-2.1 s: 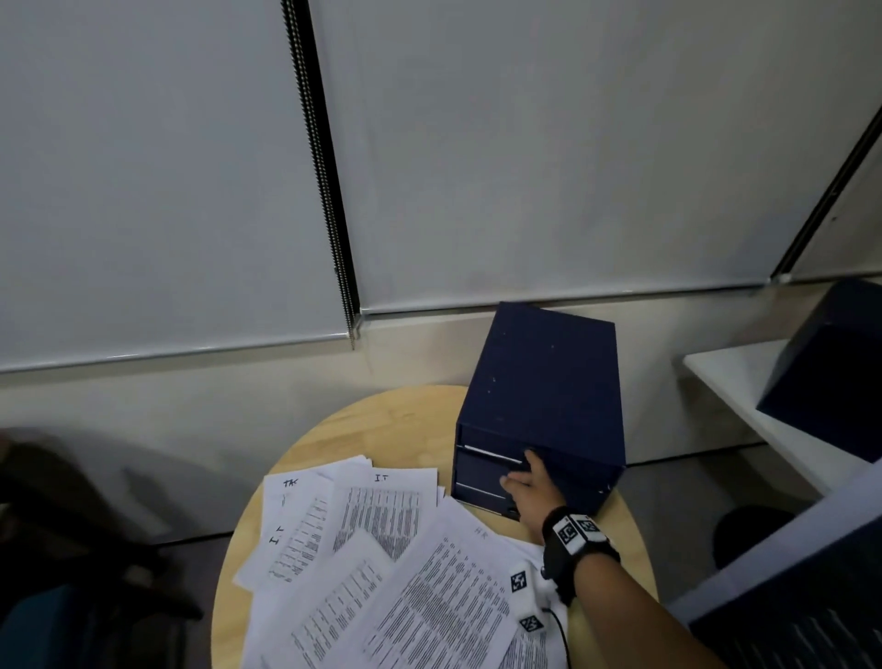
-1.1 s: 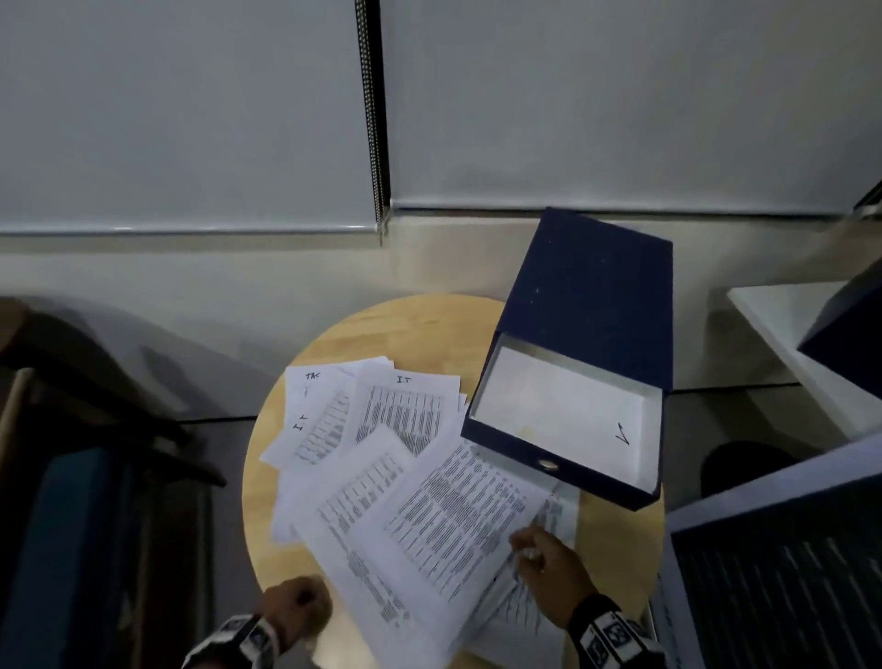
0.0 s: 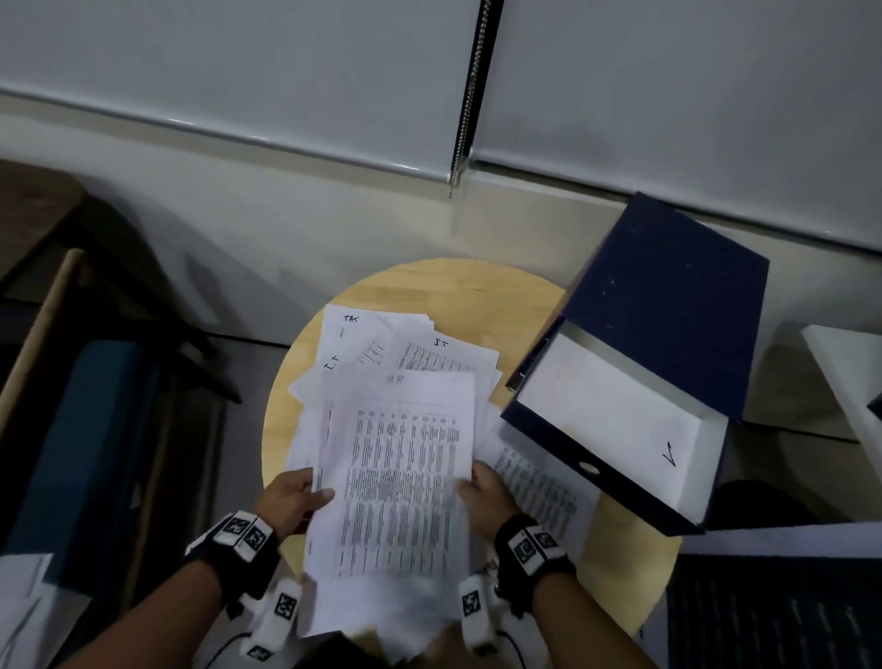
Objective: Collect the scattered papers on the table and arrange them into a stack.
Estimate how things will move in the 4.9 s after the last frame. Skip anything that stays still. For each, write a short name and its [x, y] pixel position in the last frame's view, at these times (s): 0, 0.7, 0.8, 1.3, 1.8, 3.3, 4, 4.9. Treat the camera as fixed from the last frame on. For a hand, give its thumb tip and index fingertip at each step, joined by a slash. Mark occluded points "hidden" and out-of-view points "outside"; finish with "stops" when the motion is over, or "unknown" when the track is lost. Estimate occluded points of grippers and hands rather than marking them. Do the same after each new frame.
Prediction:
stack of printed papers: [397, 483] [310, 505] [309, 507] [296, 495] [268, 432] [306, 459] [286, 447] [343, 444]
printed sheets headed 'Task list': [398, 469] [408, 487] [408, 487] [414, 458] [392, 376] [314, 453] [302, 434] hidden
printed sheets marked 'IT': [444, 361] [444, 361] [444, 361] [444, 361] hidden [429, 414] [390, 365] [377, 419]
left hand: [327, 498]/[329, 498] [245, 521]/[249, 519] [244, 523]/[248, 528] [236, 511]/[242, 506] [283, 446]/[294, 434] [241, 487]/[240, 470] [231, 478]/[228, 458] [268, 470]/[270, 435]
right hand: [455, 480]/[447, 470] [426, 519]/[467, 477] [426, 521]/[463, 481] [473, 476]/[469, 457] [454, 394]/[464, 369] [447, 476]/[455, 485] [474, 399]/[471, 394] [459, 456]/[447, 446]

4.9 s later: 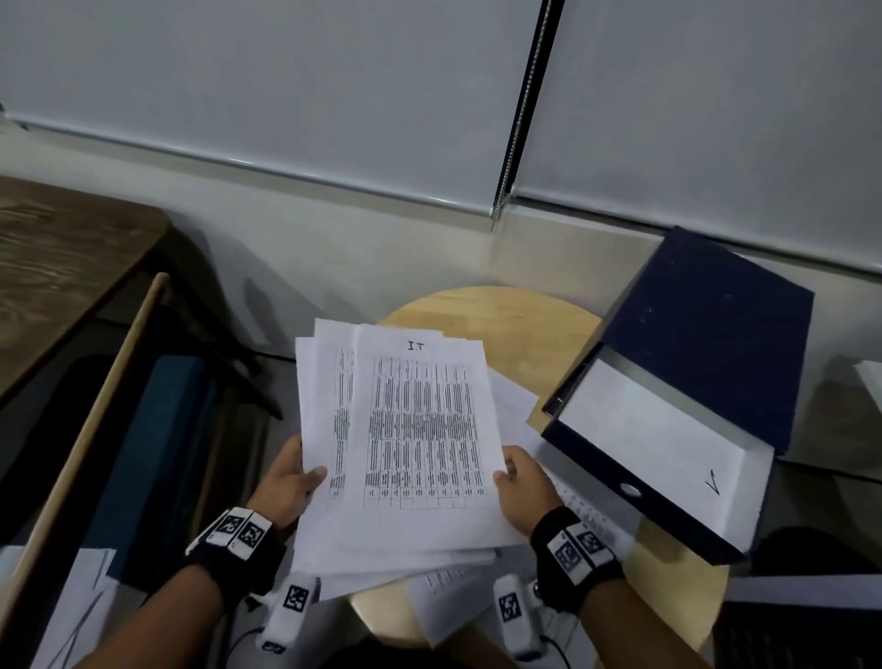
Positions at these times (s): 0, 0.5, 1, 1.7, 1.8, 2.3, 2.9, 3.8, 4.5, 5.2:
stack of printed papers: [402, 448] [413, 420] [398, 416] [382, 452] [374, 457] [356, 472] [334, 466] [385, 464] [404, 465] [384, 483]
printed sheets marked 'IT': [420, 435] [418, 409] [405, 416] [386, 452] [378, 457] [359, 472] [338, 466] hidden hidden hidden
printed table sheets: [448, 593] [448, 593] [448, 593] [481, 521] [481, 518] [471, 516] [446, 386] [418, 438] [424, 458] [415, 483]
left hand: [323, 476]/[326, 443] [347, 430]/[349, 415] [374, 469]/[369, 444] [336, 467]/[329, 489] [326, 474]/[320, 494] [315, 491]/[307, 510] [299, 486]/[289, 500] [361, 473]/[364, 456] [372, 466]/[366, 476] [349, 489]/[341, 492]
right hand: [500, 473]/[488, 462] [471, 465]/[464, 439] [468, 469]/[475, 440] [508, 540]/[532, 514] [496, 545]/[528, 513] [492, 545]/[505, 525] [518, 431]/[509, 412] [469, 491]/[467, 438] [449, 505]/[451, 478] [558, 563]/[621, 594]

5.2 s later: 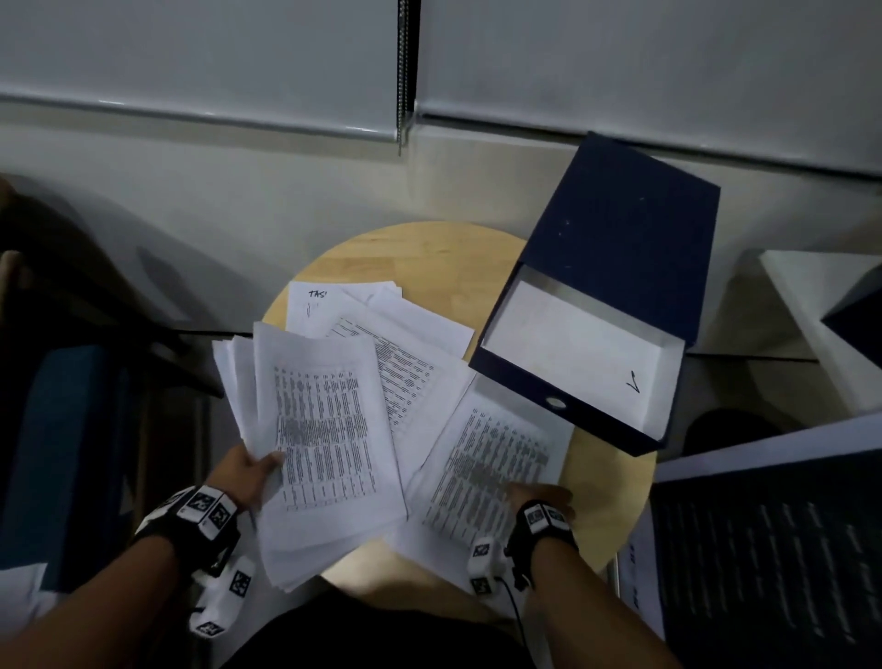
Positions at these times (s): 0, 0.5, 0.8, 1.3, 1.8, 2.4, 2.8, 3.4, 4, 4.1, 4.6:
stack of printed papers: [320, 441] [322, 441] [320, 440] [317, 438] [349, 421] [387, 428] [438, 383] [445, 343] [456, 341] stops
printed table sheets: [485, 476] [478, 475] [443, 489] [256, 422] [317, 434] [350, 454] [386, 414] [387, 319] [396, 309] stops
printed sheets marked 'IT': [402, 375] [402, 375] [402, 375] [402, 375] [402, 375] [402, 375] [402, 375] [402, 375] [325, 341] [323, 337] [330, 345]
left hand: [281, 454]/[274, 459] [282, 453]/[274, 450] [283, 452]/[272, 446] [279, 449]/[275, 440] [282, 428]/[283, 408] [327, 446]/[338, 427] [312, 424]/[311, 420] [320, 399]/[279, 397] [335, 391]/[296, 393] [339, 388]/[289, 386] [326, 390]/[291, 365]
right hand: [504, 482]/[564, 497] [508, 476]/[546, 481] [511, 466]/[501, 448] [467, 404]/[447, 385] [414, 393]/[422, 362] [434, 433]/[439, 421] [480, 407]/[486, 407] [480, 364]/[485, 366] [487, 360]/[491, 360] stops

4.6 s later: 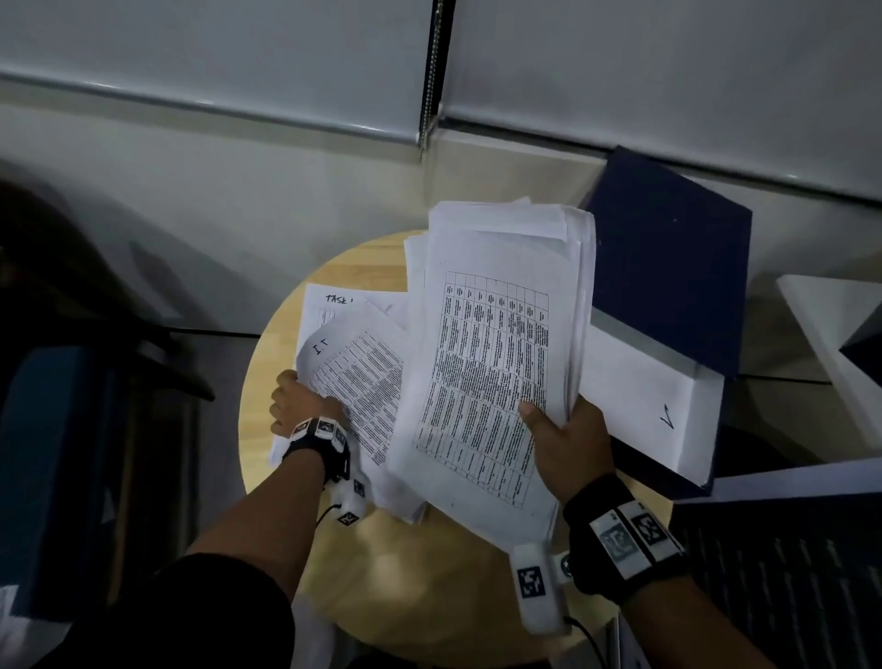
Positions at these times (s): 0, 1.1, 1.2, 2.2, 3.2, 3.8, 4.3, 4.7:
stack of printed papers: [491, 372] [473, 386] [478, 382] [490, 368] [493, 371] [493, 370] [488, 368] [450, 364]
printed sheets marked 'IT': [358, 379] [284, 327] [357, 389] [489, 349] [489, 358] [488, 357] [484, 357] hidden
printed table sheets: [445, 344] [445, 344] [445, 344] [445, 344] [381, 416] [386, 411] [270, 264] [441, 355]
left hand: [334, 409]/[297, 381] [202, 235]/[197, 225] [283, 299]/[280, 286] [354, 436]/[327, 406] [370, 458]/[322, 437] [354, 443]/[343, 433] [208, 332]/[211, 314] [340, 384]/[338, 370]
right hand: [524, 400]/[527, 393] [468, 410]/[472, 394] [457, 423]/[456, 406] [532, 403]/[542, 398] [537, 408]/[549, 411] [536, 408]/[548, 405] [532, 407]/[539, 397] [489, 403]/[492, 386]

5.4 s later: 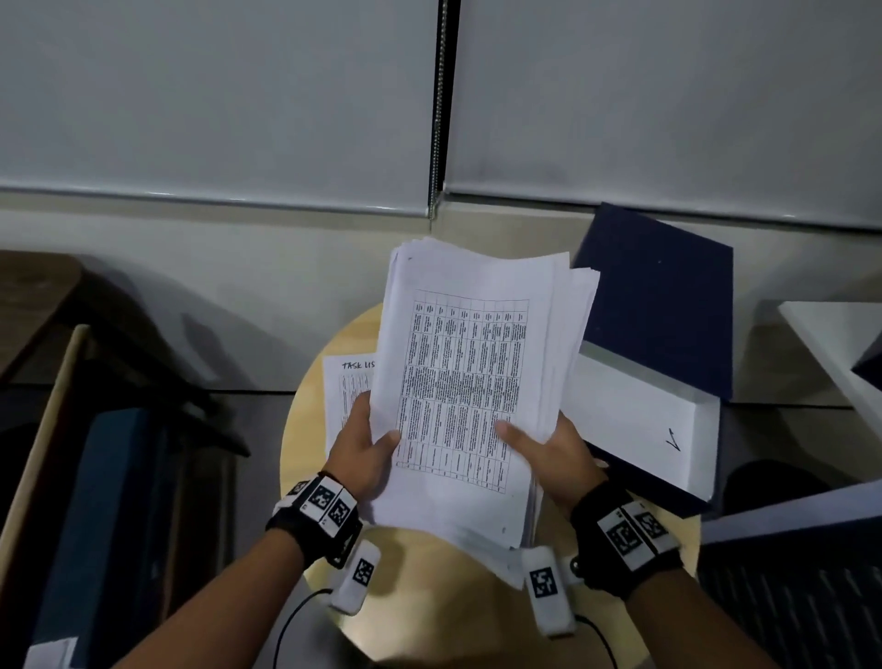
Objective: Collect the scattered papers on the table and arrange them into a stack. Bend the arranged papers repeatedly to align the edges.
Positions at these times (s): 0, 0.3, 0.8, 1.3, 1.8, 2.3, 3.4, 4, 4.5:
stack of printed papers: [469, 397] [479, 412] [489, 411] [488, 407] [483, 403] [438, 413] [432, 424] [436, 412] [434, 443]
printed table sheets: [464, 390] [476, 412] [483, 408] [483, 404] [479, 396] hidden hidden hidden hidden
printed sheets headed 'TASK LIST': [349, 386] [349, 386] [349, 386] [382, 414] [300, 272] [433, 411] [430, 443] [435, 435] [425, 477]
left hand: [400, 430]/[390, 393] [389, 445]/[369, 440] [378, 485]/[328, 477] [357, 466]/[346, 458] [268, 358]/[269, 341] [365, 449]/[343, 415] [365, 456]/[343, 414] [378, 442]/[368, 404] [365, 471]/[355, 414]
right hand: [497, 416]/[509, 402] [527, 436]/[530, 419] [528, 442]/[535, 425] [527, 435]/[534, 421] [525, 428]/[531, 411] [492, 446]/[475, 417] [481, 466]/[487, 442] [492, 453]/[498, 436] [511, 490]/[500, 469]

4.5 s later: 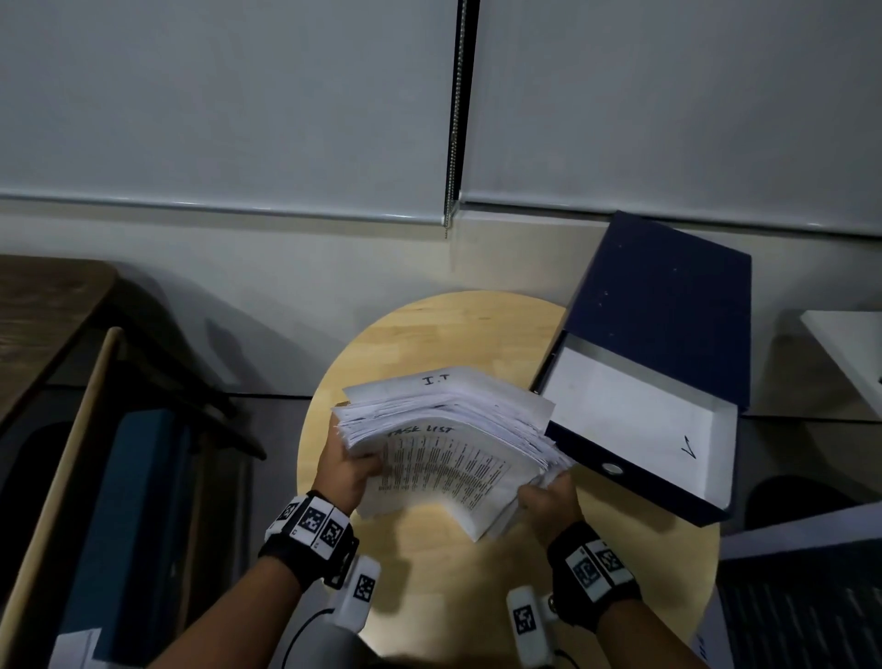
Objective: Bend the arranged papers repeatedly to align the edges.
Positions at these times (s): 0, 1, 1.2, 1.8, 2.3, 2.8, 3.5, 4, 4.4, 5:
stack of printed papers: [448, 444] [446, 432] [438, 451] [437, 443] [438, 446] [443, 446] [498, 512] [528, 516] [494, 522] [520, 507]
left hand: [381, 470]/[372, 415] [397, 454]/[397, 421] [384, 470]/[378, 430] [380, 457]/[365, 414] [386, 471]/[382, 445] [408, 423]/[397, 355] [439, 468]/[452, 464] [431, 504]/[445, 477] [399, 523]/[403, 501] [427, 503]/[431, 487]
right hand: [524, 493]/[514, 472] [508, 464]/[509, 443] [505, 490]/[504, 461] [502, 479]/[520, 433] [490, 486]/[495, 460] [515, 470]/[486, 435] [607, 498]/[626, 463] [627, 538]/[635, 513] [584, 559]/[587, 548] [604, 547]/[620, 519]

